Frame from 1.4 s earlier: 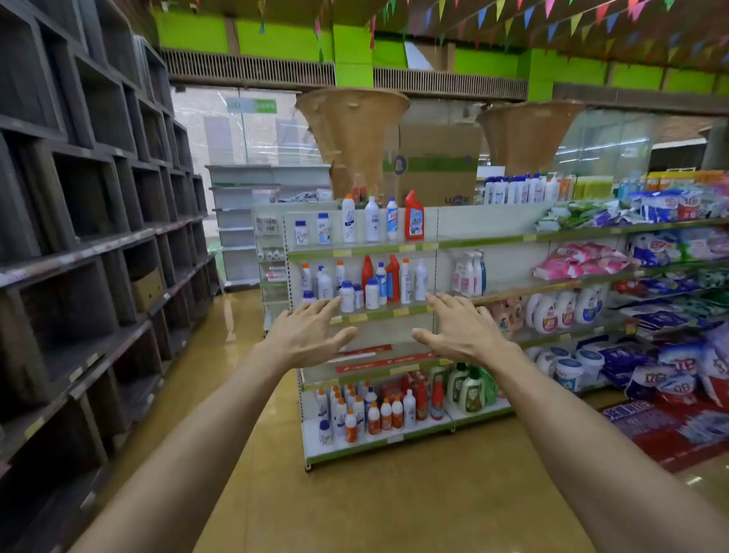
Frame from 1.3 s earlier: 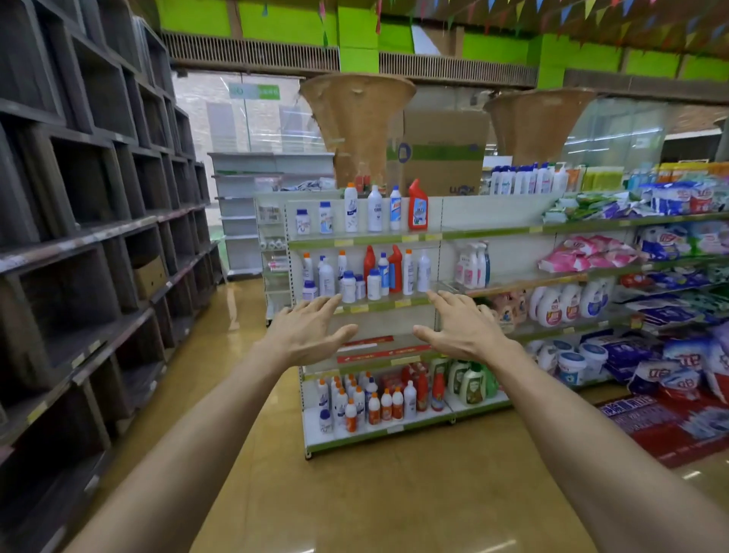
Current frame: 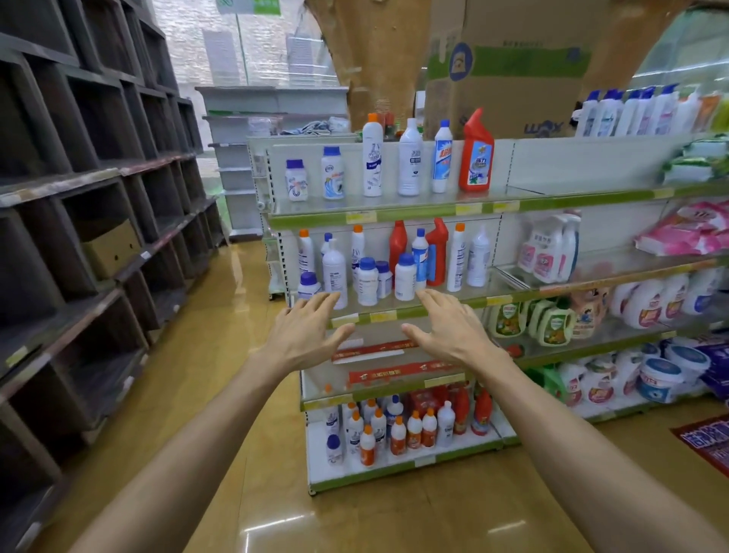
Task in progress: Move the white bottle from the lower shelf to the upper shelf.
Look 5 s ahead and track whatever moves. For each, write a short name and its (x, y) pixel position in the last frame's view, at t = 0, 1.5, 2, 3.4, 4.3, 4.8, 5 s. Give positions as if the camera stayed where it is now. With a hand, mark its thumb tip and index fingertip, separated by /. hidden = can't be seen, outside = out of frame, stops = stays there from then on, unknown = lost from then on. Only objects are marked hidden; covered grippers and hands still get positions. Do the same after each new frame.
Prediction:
wide white bottle with blue cap: (367, 283) (366, 283) (367, 259) (349, 171) (340, 178) stops
left hand: (354, 322)/(339, 286) (348, 274)/(339, 266) (368, 271)/(360, 253) (339, 160)/(353, 161) (349, 184)/(342, 180) (336, 218)/(337, 219) (323, 257)/(325, 255)
right hand: (404, 323)/(416, 284) (360, 267)/(361, 257) (365, 250)/(358, 241) (336, 128)/(341, 130) (328, 149)/(330, 148) (329, 150)/(328, 148) (343, 156)/(341, 149)

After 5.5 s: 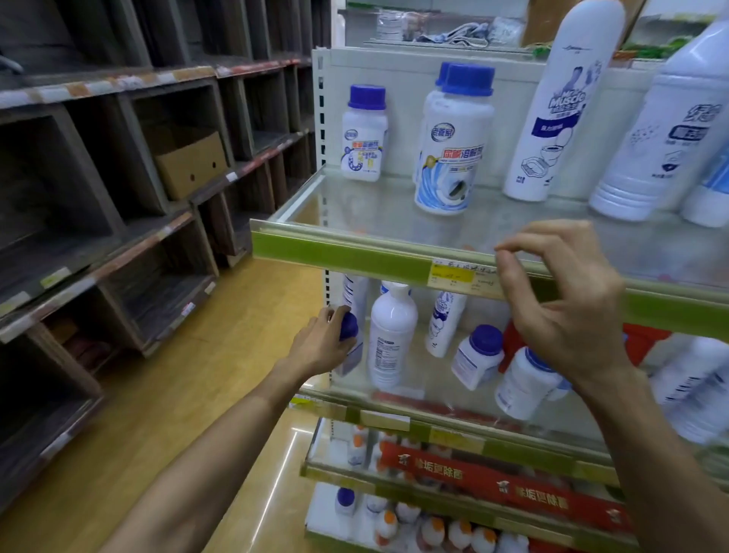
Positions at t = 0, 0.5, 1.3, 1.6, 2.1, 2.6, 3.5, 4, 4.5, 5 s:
small white bottle with purple cap: (347, 342) (343, 339) (485, 282) (488, 275) (468, 273) (476, 279) (365, 143) stops
wide white bottle with blue cap: (526, 384) (526, 384) (526, 384) (526, 384) (526, 384) (526, 384) (526, 384) (526, 384) (526, 384) (545, 383)
left hand: (353, 340)/(347, 310) (349, 320)/(338, 297) (433, 234)/(439, 198) (441, 201)/(461, 180) (461, 186)/(479, 185) (446, 182)/(478, 182) (373, 96)/(371, 81) (377, 117)/(360, 85) (374, 135)/(366, 113) (473, 340)/(486, 344)
right hand: (510, 250)/(508, 249) (449, 351)/(449, 347) (461, 324)/(517, 265) (493, 300)/(508, 263) (480, 291)/(456, 267) (486, 281)/(417, 298) (504, 247)/(427, 254) (496, 240)/(429, 245) (464, 319)/(444, 327) (540, 344)/(551, 324)

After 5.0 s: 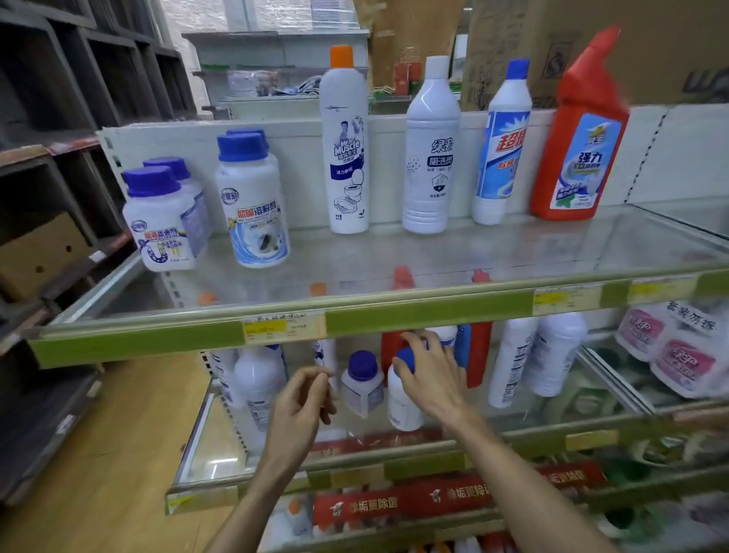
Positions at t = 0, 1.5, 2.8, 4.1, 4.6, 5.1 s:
wide white bottle with blue cap: (406, 393) (433, 447) (391, 195) (241, 226) stops
left hand: (323, 378)/(336, 378) (385, 494)/(417, 441) (410, 208)/(376, 175) (254, 238)/(231, 195) (295, 361)/(302, 353) (404, 429)/(423, 427)
right hand: (395, 358)/(404, 335) (433, 327)/(433, 344) (462, 102)/(449, 111) (340, 203)/(340, 203) (424, 357)/(422, 364) (502, 321)/(523, 305)

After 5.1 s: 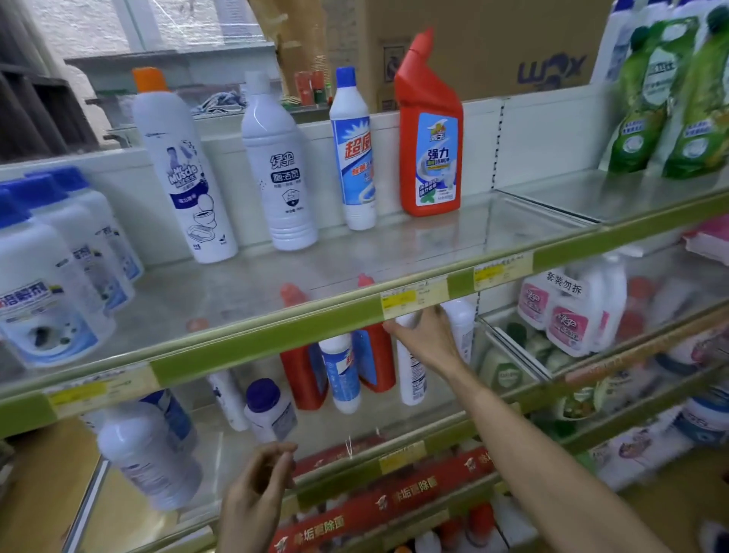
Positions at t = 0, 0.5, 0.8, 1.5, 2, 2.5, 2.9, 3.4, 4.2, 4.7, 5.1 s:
tall white bottle with orange cap: (411, 359) (385, 406) (351, 428) (323, 406) (282, 299) (228, 157) (201, 192) (181, 186) (173, 185) stops
left hand: (290, 459)/(301, 455) (320, 453)/(327, 445) (300, 445)/(332, 446) (281, 451)/(338, 453) (234, 340)/(296, 332) (272, 211)/(231, 178) (236, 227)/(209, 198) (213, 214)/(181, 194) (162, 346)/(167, 331) (198, 460)/(204, 457) (182, 507)/(187, 503)
right hand: (385, 324)/(408, 303) (375, 396)/(378, 378) (342, 390)/(348, 366) (301, 287)/(288, 287) (235, 222)/(251, 237) (184, 87)/(202, 76) (181, 145)/(197, 129) (168, 155)/(182, 142) (262, 280)/(255, 279) (288, 423)/(287, 423) (238, 414)/(241, 381)

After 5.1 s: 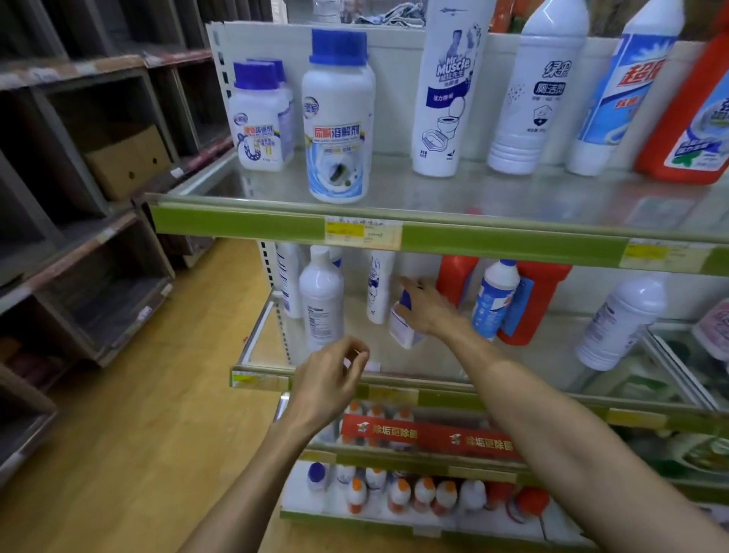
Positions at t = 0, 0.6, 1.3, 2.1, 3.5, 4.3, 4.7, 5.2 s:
small white bottle with purple cap: (406, 320) (393, 327) (476, 286) (415, 231) (218, 130) (247, 105) stops
left hand: (367, 352)/(366, 352) (401, 365)/(374, 316) (485, 315)/(457, 286) (409, 246)/(402, 242) (206, 150)/(191, 122) (332, 267)/(314, 250) (316, 257)/(309, 267) (218, 232)/(256, 245)
right hand: (396, 307)/(401, 282) (389, 304)/(393, 291) (484, 207)/(489, 228) (400, 117)/(419, 157) (197, 71)/(224, 68) (392, 313)/(390, 316) (418, 327)/(418, 331) (395, 292)/(388, 284)

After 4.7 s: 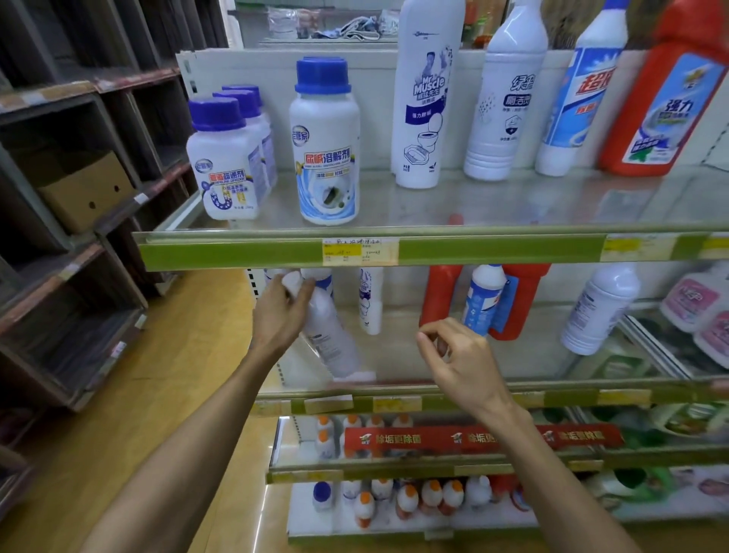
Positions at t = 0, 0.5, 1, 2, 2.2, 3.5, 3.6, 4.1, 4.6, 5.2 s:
ribbed white bottle with white cap: (325, 327) (326, 312) (313, 243) (303, 255) (298, 265) (552, 92) (543, 100) stops
left hand: (310, 277)/(303, 288) (218, 266)/(254, 274) (174, 90)/(235, 123) (208, 77)/(228, 131) (208, 86)/(226, 136) (556, 114)/(567, 134) (555, 132)/(559, 155) (556, 202)/(551, 226) (531, 315)/(532, 333) (508, 346)/(513, 359)
right hand: (421, 336)/(421, 340) (401, 308)/(389, 298) (384, 302)/(389, 263) (375, 272)/(302, 310) (370, 282)/(300, 319) (534, 128)/(567, 96) (524, 133)/(555, 107) (534, 132)/(562, 104) (624, 311)/(617, 318) (606, 285)/(615, 275)

